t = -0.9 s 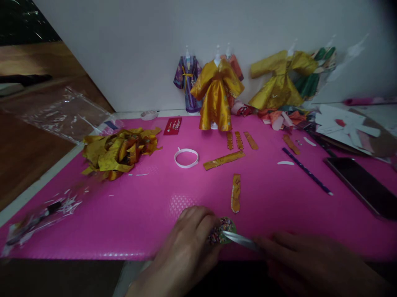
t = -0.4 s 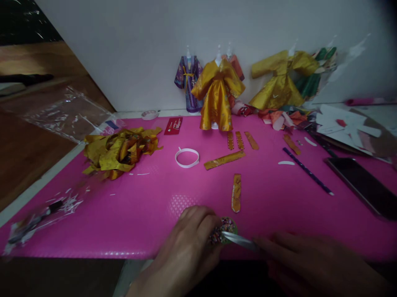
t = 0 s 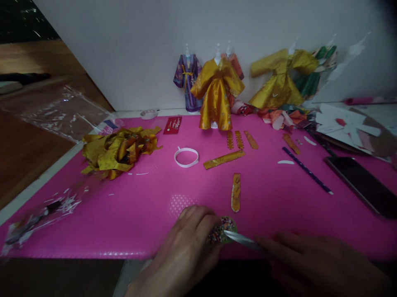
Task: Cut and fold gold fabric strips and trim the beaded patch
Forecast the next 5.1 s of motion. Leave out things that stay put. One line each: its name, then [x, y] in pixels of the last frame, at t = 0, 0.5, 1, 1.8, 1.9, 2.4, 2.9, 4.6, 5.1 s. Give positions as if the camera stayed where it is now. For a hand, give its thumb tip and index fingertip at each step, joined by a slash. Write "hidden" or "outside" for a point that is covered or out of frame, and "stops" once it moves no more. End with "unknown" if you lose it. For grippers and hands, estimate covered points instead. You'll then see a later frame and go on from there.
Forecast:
scissors with red handles: [254, 244] [254, 245] [254, 245] [252, 245] [252, 245] [252, 244] hidden hidden [267, 223]
oval multicolored beaded patch: [220, 230] [221, 230] [220, 231] [220, 231] [220, 231] [220, 231] [211, 219] [202, 205] [202, 205]
left hand: [213, 243]/[223, 231] [214, 243]/[225, 230] [212, 244]/[224, 230] [215, 241]/[225, 229] [215, 241]/[225, 228] [215, 242]/[225, 229] [209, 227]/[214, 217] [236, 241]/[235, 230] [235, 243]/[235, 233]

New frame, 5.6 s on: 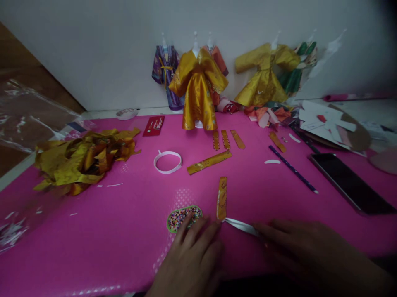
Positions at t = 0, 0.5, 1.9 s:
scissors with red handles: [256, 231] [260, 233] [274, 219]
left hand: [221, 262]/[222, 248] [221, 262]/[223, 246] [214, 190]/[229, 181]
right hand: [274, 244]/[258, 240] [280, 249]/[261, 242] [282, 233]/[262, 211]

